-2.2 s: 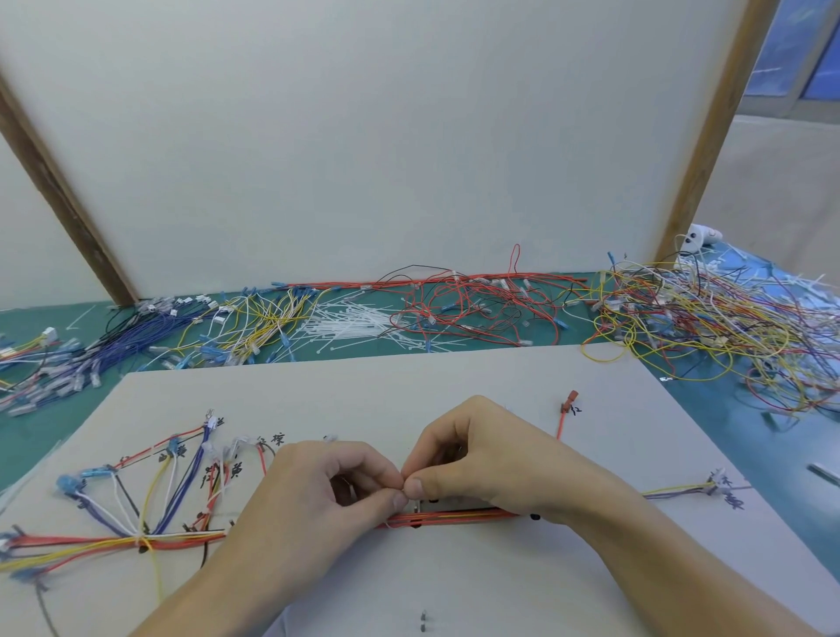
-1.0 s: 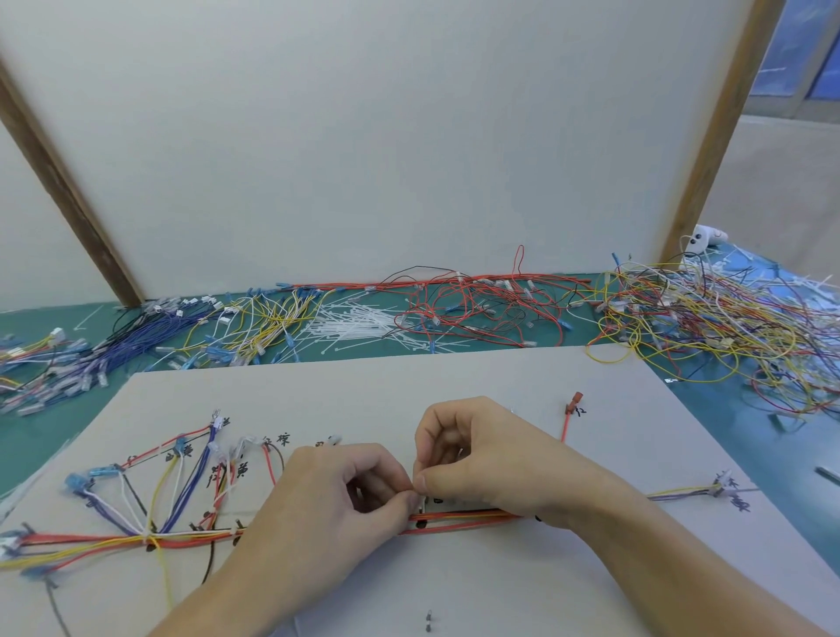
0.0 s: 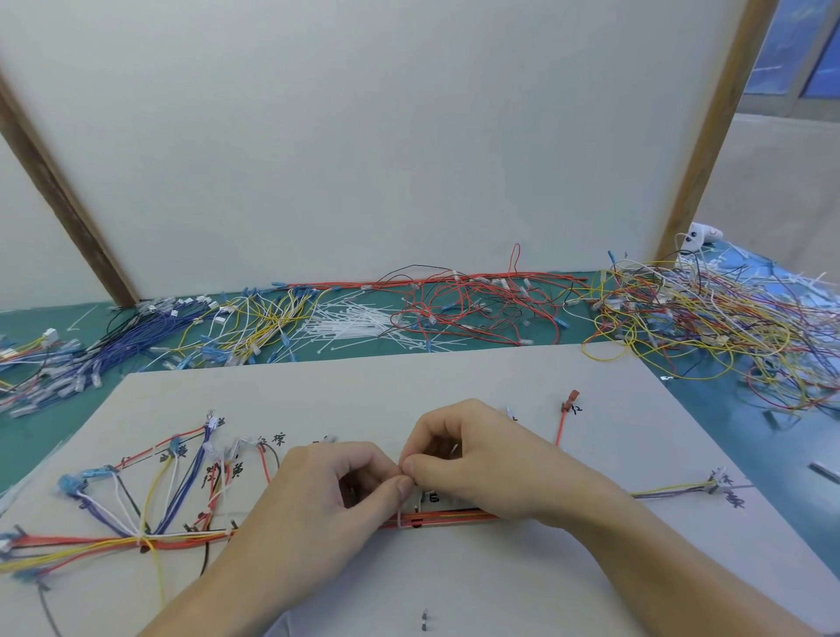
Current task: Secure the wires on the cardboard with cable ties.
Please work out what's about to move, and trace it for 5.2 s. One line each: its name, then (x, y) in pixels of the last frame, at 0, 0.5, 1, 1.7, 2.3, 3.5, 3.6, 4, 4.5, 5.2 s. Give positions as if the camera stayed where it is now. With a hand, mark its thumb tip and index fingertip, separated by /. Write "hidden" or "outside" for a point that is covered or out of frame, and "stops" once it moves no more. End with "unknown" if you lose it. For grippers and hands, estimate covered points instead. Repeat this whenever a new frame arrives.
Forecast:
white cable tie: (400, 506) (403, 502) (401, 502) (411, 482) (414, 486) stops
multicolored wire harness: (394, 521) (394, 521) (394, 521) (411, 518) (416, 516) stops
left hand: (407, 480)/(408, 490) (407, 477)/(403, 494) (407, 479)/(408, 494) (416, 492)/(413, 502) (414, 499)/(419, 500) (412, 496)/(413, 504) (412, 496)/(412, 503) (414, 505)/(413, 510) (412, 514)/(405, 515) (415, 516)/(404, 516)
right hand: (405, 459)/(403, 472) (406, 450)/(405, 463) (403, 456)/(404, 470) (407, 445)/(403, 457) (403, 448)/(400, 459) (407, 454)/(407, 466) (408, 451)/(409, 463) (408, 443)/(409, 454) (401, 459)/(407, 471) (404, 451)/(408, 467)

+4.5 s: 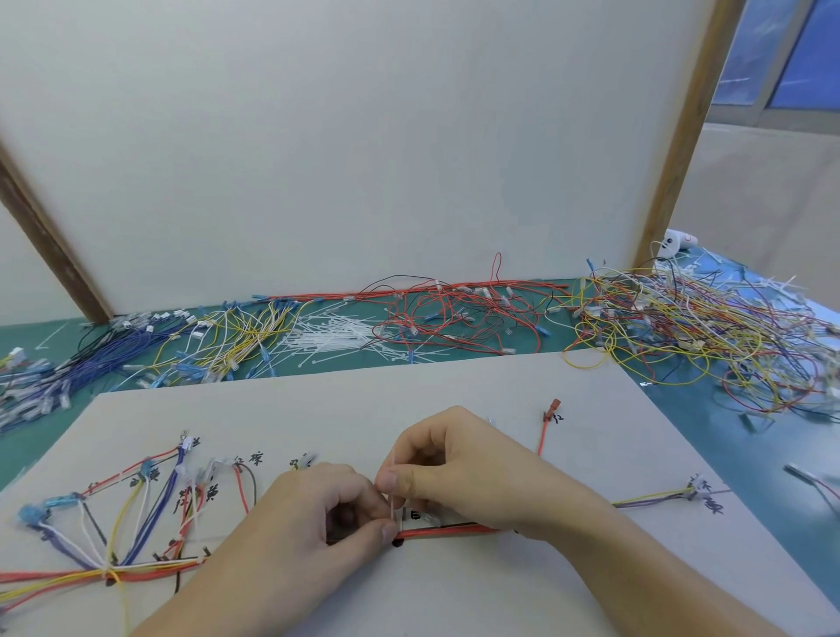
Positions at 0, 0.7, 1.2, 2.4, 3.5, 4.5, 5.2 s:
white cable tie: (392, 508) (392, 506) (394, 510) hidden hidden (396, 491) hidden
white cable tie: hidden hidden hidden hidden (353, 338) hidden (449, 422)
multicolored wire harness: (398, 535) (398, 533) (395, 536) (338, 545) (334, 543) (410, 537) (393, 549)
left hand: (392, 532)/(385, 533) (395, 535)/(385, 535) (397, 529)/(384, 535) (396, 523)/(388, 523) (401, 523)/(388, 522) (400, 529)/(409, 491) (453, 420)/(455, 440)
right hand: (380, 475)/(387, 488) (384, 467)/(387, 484) (382, 465)/(387, 482) (380, 351)/(382, 353) (376, 329)/(366, 337) (476, 432)/(455, 446) (467, 443)/(463, 456)

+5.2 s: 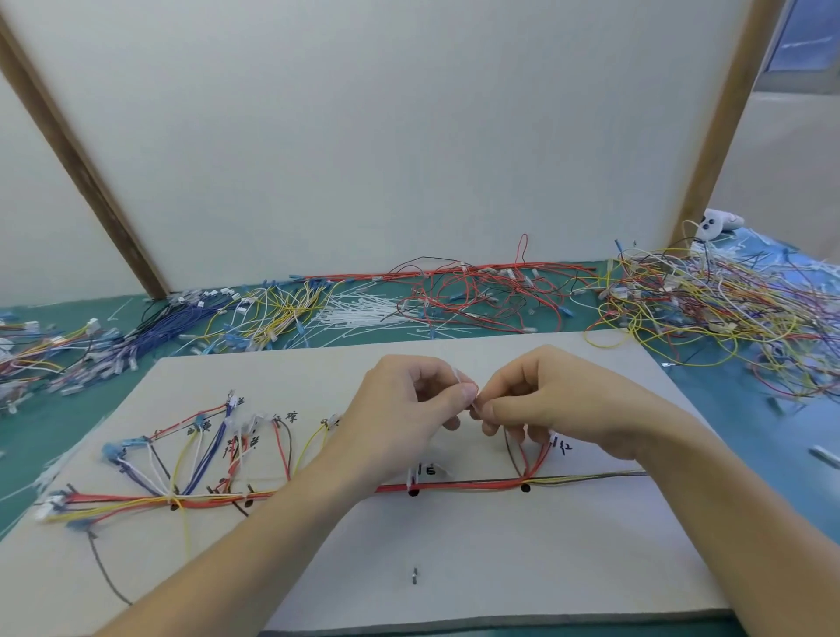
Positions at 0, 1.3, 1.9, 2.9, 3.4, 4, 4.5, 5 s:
white cable tie: (463, 390) (497, 383) (526, 396) (518, 438) (529, 423) (513, 416) (512, 455) (524, 466)
left hand: (467, 388)/(468, 406) (498, 401)/(504, 412) (513, 436)/(515, 432) (515, 482)/(499, 453) (524, 476)/(525, 455) (522, 478)/(524, 461) (519, 480)/(515, 469) (573, 541)/(540, 501)
right hand: (480, 409)/(475, 420) (501, 353)/(493, 356) (531, 363)/(535, 365) (523, 412)/(526, 411) (528, 383)/(532, 382) (513, 388)/(516, 390) (508, 433)/(511, 431) (516, 447)/(513, 445)

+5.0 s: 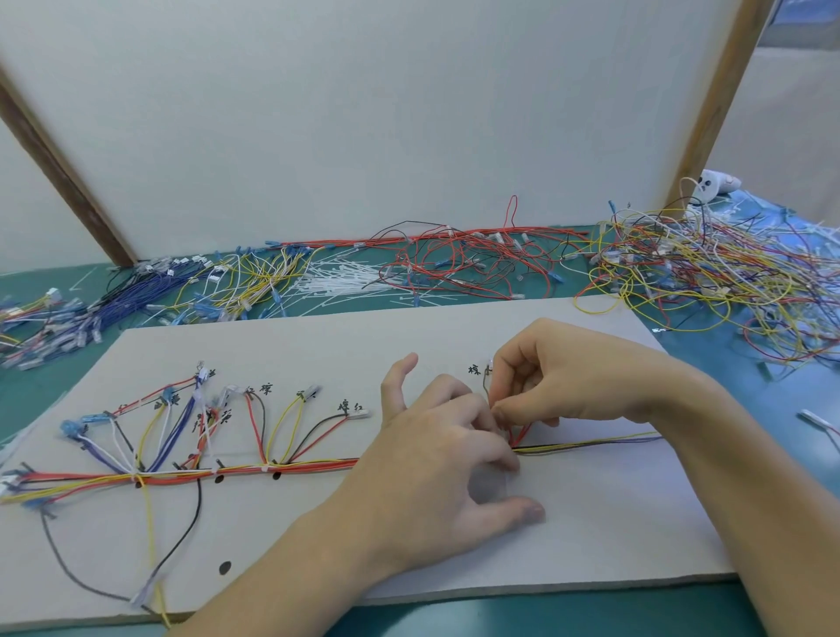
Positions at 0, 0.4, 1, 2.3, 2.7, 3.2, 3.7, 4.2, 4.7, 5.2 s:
left hand: (557, 511)/(524, 470) (531, 501)/(526, 459) (528, 452)/(508, 456) (509, 449)/(519, 432) (517, 463)/(520, 430) (517, 459)/(517, 434) (511, 452)/(522, 430) stops

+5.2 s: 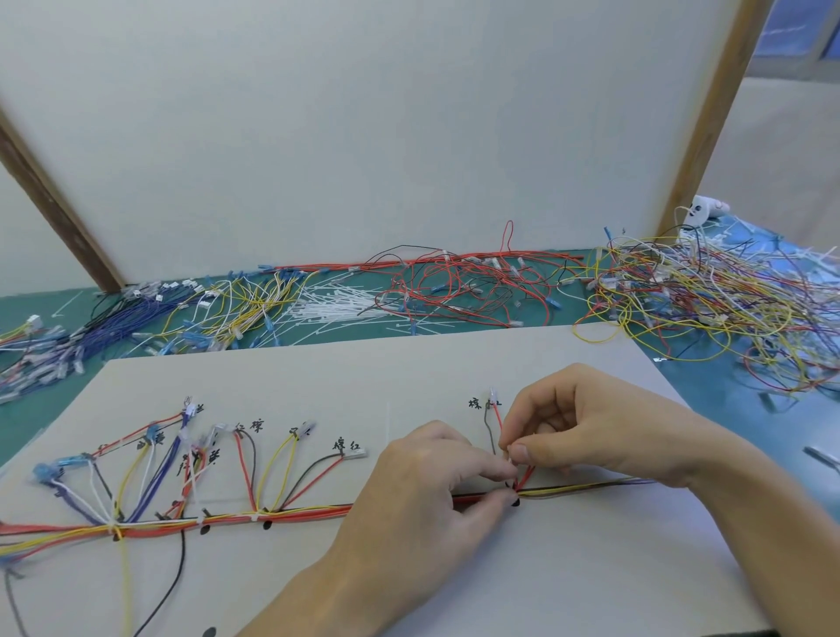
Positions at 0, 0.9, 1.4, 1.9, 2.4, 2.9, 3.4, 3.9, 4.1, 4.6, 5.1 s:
white cable tie: (509, 474) (508, 474) (508, 473) (509, 476) (509, 468) (510, 470) (507, 465) (507, 464) (509, 464) (510, 464) (511, 454)
left hand: (512, 498)/(524, 473) (508, 492)/(519, 474) (509, 497)/(518, 472) (506, 491)/(519, 469) (510, 481)/(515, 459) (519, 480)/(518, 462) (521, 476)/(517, 457) (516, 475)/(510, 458) (522, 471)/(510, 466) (527, 475)/(507, 462) (525, 461)/(512, 472)
right hand: (510, 453)/(507, 451) (507, 453)/(501, 453) (507, 451)/(503, 452) (509, 457)/(504, 455) (508, 448)/(504, 457) (506, 457)/(504, 459) (504, 456)/(509, 457) (504, 453)/(510, 459) (506, 453)/(512, 459) (510, 456)/(516, 463) (508, 434)/(513, 448)

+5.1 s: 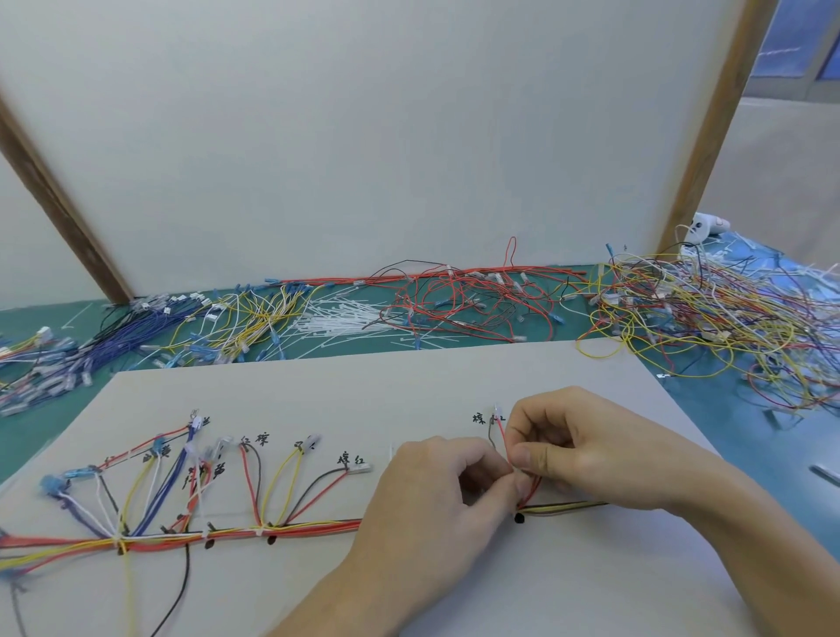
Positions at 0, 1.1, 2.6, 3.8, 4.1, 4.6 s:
white cable tie: (516, 470) (514, 465) (512, 475) (520, 494) stops
left hand: (529, 477)/(516, 488) (516, 480)/(519, 491) (521, 501)/(510, 506) (524, 506)/(521, 486) (523, 505)/(528, 477) (518, 498)/(533, 471)
right hand: (513, 449)/(518, 463) (509, 428)/(524, 447) (504, 413)/(510, 437) (706, 490)/(712, 497) (716, 484)/(715, 495) (720, 448)/(699, 452)

